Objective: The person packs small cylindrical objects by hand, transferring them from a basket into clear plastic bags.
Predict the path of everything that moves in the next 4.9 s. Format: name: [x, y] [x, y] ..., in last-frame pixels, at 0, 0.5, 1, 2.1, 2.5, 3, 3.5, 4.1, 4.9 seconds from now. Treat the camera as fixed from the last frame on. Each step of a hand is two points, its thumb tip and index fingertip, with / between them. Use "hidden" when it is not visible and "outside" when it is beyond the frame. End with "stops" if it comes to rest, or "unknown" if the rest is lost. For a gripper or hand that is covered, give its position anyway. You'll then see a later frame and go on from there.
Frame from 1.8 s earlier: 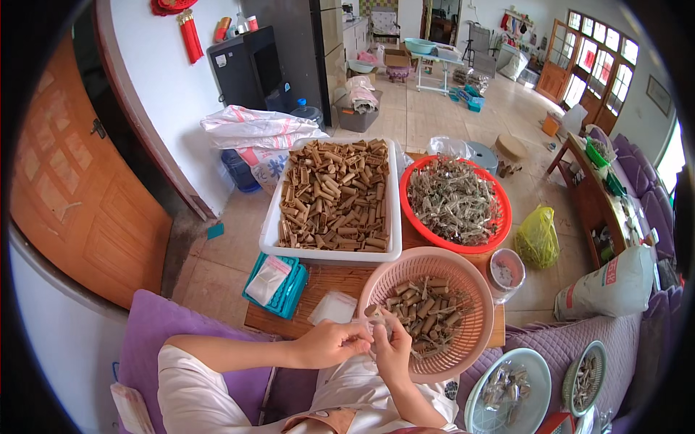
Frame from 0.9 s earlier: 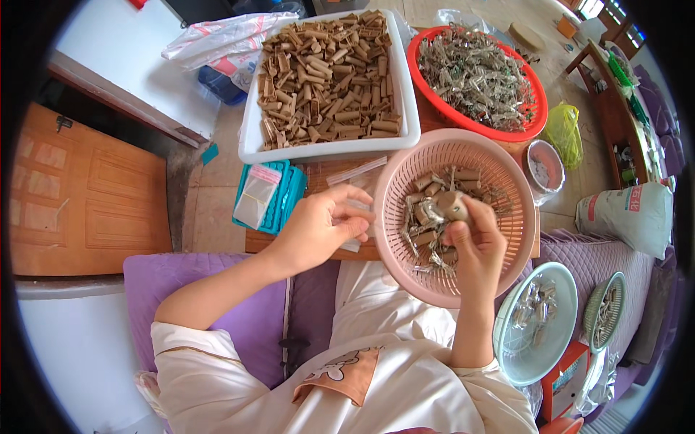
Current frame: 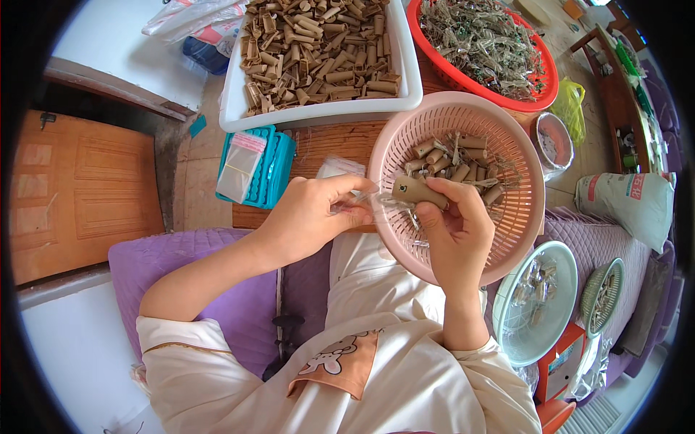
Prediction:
brown cylinder with tassel: [419, 193] [385, 209] [378, 214] [356, 255] [367, 255] [365, 251] [389, 258] [395, 280] hidden
small clear plastic bag: [370, 200] [370, 209] [376, 204] [347, 242] [366, 247] [360, 241] [393, 249] [400, 278] hidden
left hand: [366, 215]/[369, 189] [375, 229]/[374, 195] [370, 211]/[373, 179] [305, 138]/[310, 133] [356, 214]/[362, 203] [295, 126]/[294, 125] [357, 240]/[350, 231] [345, 231]/[338, 242] [323, 192]/[324, 175]
right hand: [420, 206]/[431, 185] [391, 212]/[396, 195] [351, 234]/[363, 194] [356, 247]/[354, 222] [365, 234]/[365, 210] [370, 237]/[365, 218] [427, 229]/[392, 218] [430, 232]/[413, 256] [559, 249]/[555, 251]

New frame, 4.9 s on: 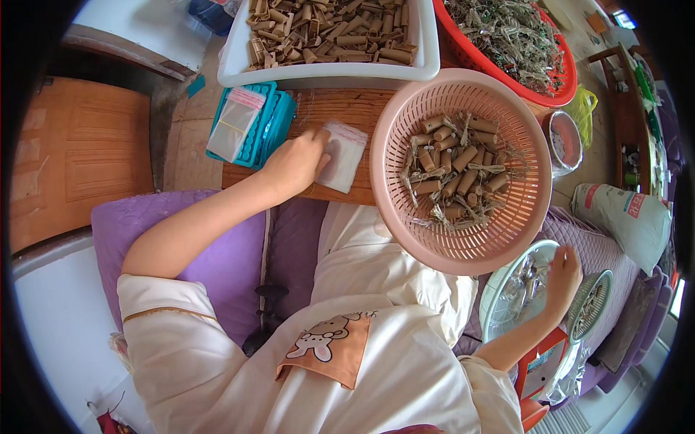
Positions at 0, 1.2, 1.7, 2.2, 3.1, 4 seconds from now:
brown cylinder with tassel: hidden [483, 167] [522, 134] [408, 123] [438, 133] [423, 140]
small clear plastic bag: [341, 156] [332, 154] [370, 126] [379, 161] [366, 113] [369, 145]
left hand: [319, 159]/[322, 140] [315, 149]/[312, 128] [347, 148]/[352, 139] [374, 197]/[377, 192] [356, 136]/[351, 137] [349, 164]/[354, 141]
right hand: [556, 247]/[552, 249] [501, 173]/[497, 157] [528, 155]/[521, 135] [423, 148]/[407, 122] [443, 154]/[439, 129] [431, 162]/[441, 138]

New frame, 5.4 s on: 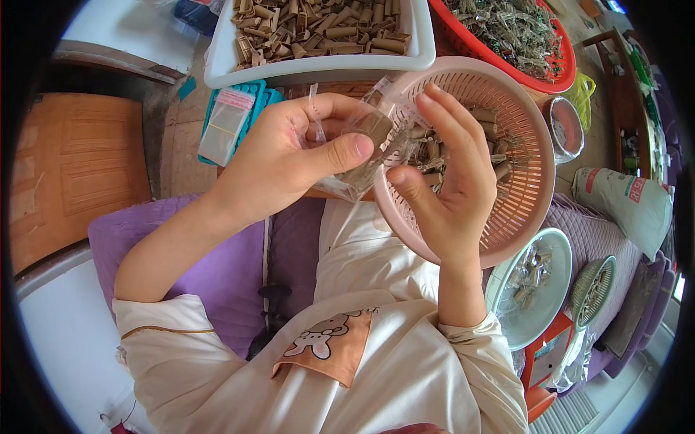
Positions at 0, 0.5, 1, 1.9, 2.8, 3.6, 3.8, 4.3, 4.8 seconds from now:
brown cylinder with tassel: [365, 146] [364, 173] [380, 167] [369, 207] [367, 203] [377, 223] [386, 231] [492, 206] hidden
small clear plastic bag: [367, 141] [376, 162] [390, 153] [366, 197] [366, 197] [387, 213] [400, 229] [500, 203] hidden
left hand: [370, 145]/[375, 121] [379, 168]/[387, 142] [370, 158]/[366, 106] [311, 73]/[316, 75] [364, 164]/[351, 159] [379, 183]/[358, 180] [374, 186]/[364, 174] [331, 176]/[345, 169] [317, 152]/[313, 140]
right hand: [379, 174]/[411, 108] [380, 165]/[389, 130] [406, 145]/[384, 125] [376, 195]/[373, 169] [372, 189]/[371, 173] [421, 193]/[381, 170] [441, 189]/[393, 167] [533, 179]/[521, 199] [566, 250]/[565, 251]

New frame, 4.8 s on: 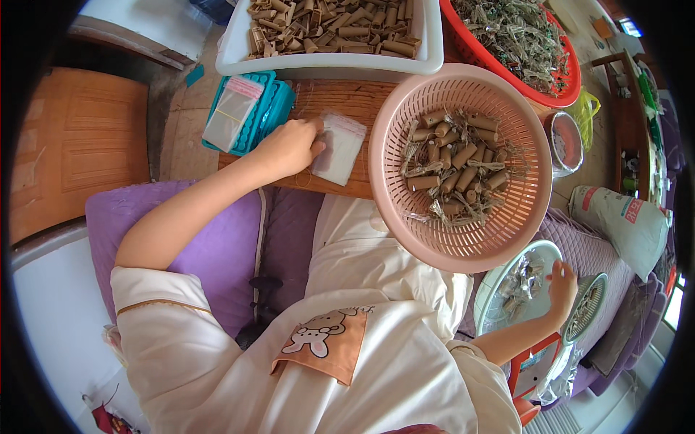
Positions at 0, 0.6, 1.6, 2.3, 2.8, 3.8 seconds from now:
brown cylinder with tassel: [424, 182] [423, 191] [450, 140] [417, 141] [470, 154] [404, 179]
small clear plastic bag: [339, 149] [331, 146] [424, 195] [390, 120] [400, 148] [376, 175]
left hand: [318, 147]/[315, 136] [316, 147]/[307, 122] [379, 244]/[394, 211] [367, 169]/[361, 150] [362, 189]/[368, 164] [373, 203]/[381, 165]
right hand: [558, 261]/[556, 262] [436, 193]/[435, 187] [475, 152]/[421, 156] [422, 152]/[421, 125] [461, 177]/[489, 143] [415, 178]/[425, 160]

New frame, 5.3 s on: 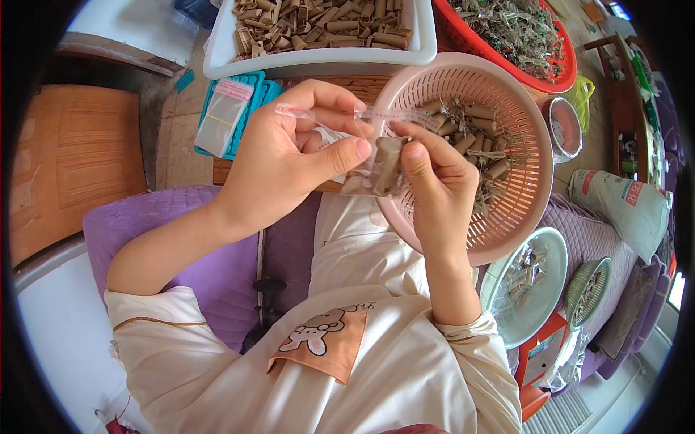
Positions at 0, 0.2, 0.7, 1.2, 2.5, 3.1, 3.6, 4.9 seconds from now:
brown cylinder with tassel: [387, 165] [383, 166] [351, 195] [387, 174] hidden hidden hidden hidden
small clear plastic bag: [378, 152] [375, 159] [352, 188] [392, 174] hidden hidden hidden hidden
brown cylinder with tassel: [481, 112] [481, 112] [481, 112] [481, 112] [481, 112] [498, 116] [488, 97] [472, 126]
left hand: [365, 149]/[357, 112] [364, 156]/[367, 117] [338, 141]/[340, 137] [344, 120]/[347, 115] [134, 87]/[125, 83] [149, 27]/[167, 22] [416, 172]/[434, 100] [320, 149]/[323, 137]
right hand: [404, 145]/[392, 126] [398, 145]/[389, 122] [360, 175]/[359, 159] [410, 166]/[405, 148] [565, 240]/[566, 230] [497, 113]/[501, 108] [487, 98]/[464, 92] [475, 139]/[467, 113]

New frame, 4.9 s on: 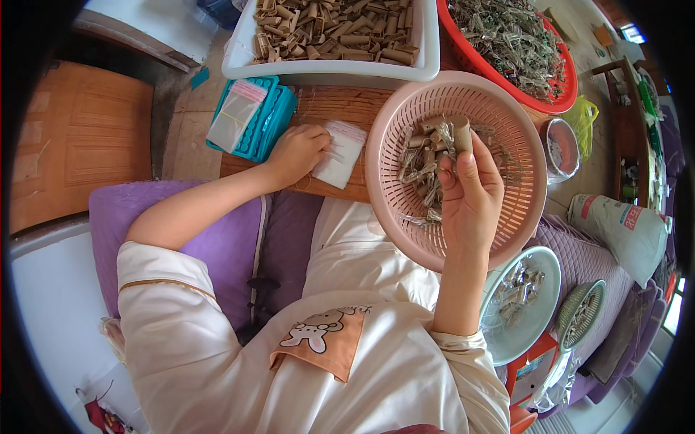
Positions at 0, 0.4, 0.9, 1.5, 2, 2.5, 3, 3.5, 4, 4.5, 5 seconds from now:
brown cylinder with tassel: [462, 137] [459, 138] [456, 140] [456, 141] [442, 147] [377, 197] [427, 164] [426, 143] [415, 144] [394, 151] [371, 165]
small clear plastic bag: [340, 153] [340, 153] [340, 153] [338, 149] [343, 148] [373, 141] [361, 134] [363, 138] [361, 147] [357, 152] [355, 166]
left hand: [324, 156]/[328, 145] [325, 151]/[322, 135] [326, 149]/[323, 143] [324, 149]/[315, 134] [335, 157]/[325, 146] [360, 161]/[361, 141] [354, 151]/[360, 138] [354, 158]/[359, 141] [359, 171]/[365, 147] [364, 174]/[371, 145] [361, 191]/[376, 160]

